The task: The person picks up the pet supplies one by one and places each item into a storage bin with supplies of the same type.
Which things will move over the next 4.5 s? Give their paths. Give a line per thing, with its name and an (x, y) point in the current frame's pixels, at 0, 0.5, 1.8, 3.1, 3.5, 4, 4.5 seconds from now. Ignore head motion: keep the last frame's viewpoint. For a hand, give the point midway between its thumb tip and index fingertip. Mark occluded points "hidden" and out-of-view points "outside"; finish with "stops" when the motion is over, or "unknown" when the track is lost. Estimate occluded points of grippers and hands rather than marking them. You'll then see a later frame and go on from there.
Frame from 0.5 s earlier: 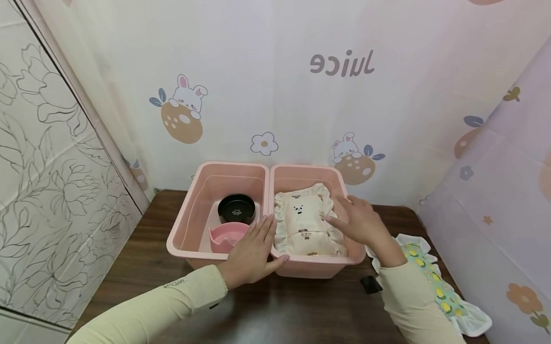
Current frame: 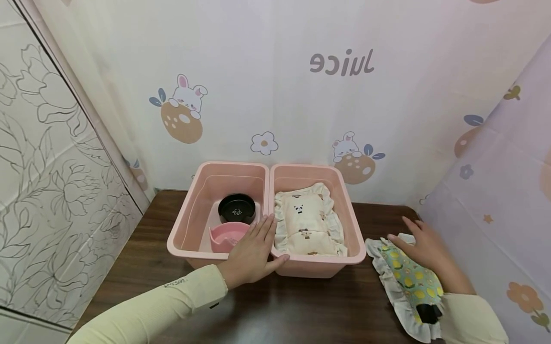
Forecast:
green lemon-print pillow with white ruffles: (418, 283) (420, 284) (418, 281) (412, 234) (389, 211) (350, 196) (324, 197)
right hand: (407, 228) (429, 267) (426, 273) (426, 224) (404, 203) (367, 188) (339, 188)

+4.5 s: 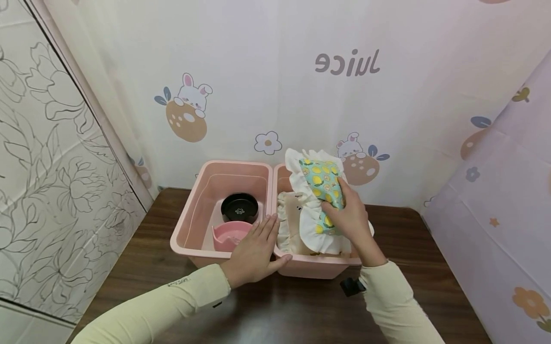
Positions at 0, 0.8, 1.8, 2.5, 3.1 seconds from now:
green lemon-print pillow with white ruffles: (327, 198) (317, 212) (311, 218) stops
right hand: (342, 189) (329, 205) (318, 213) (313, 217) (310, 217)

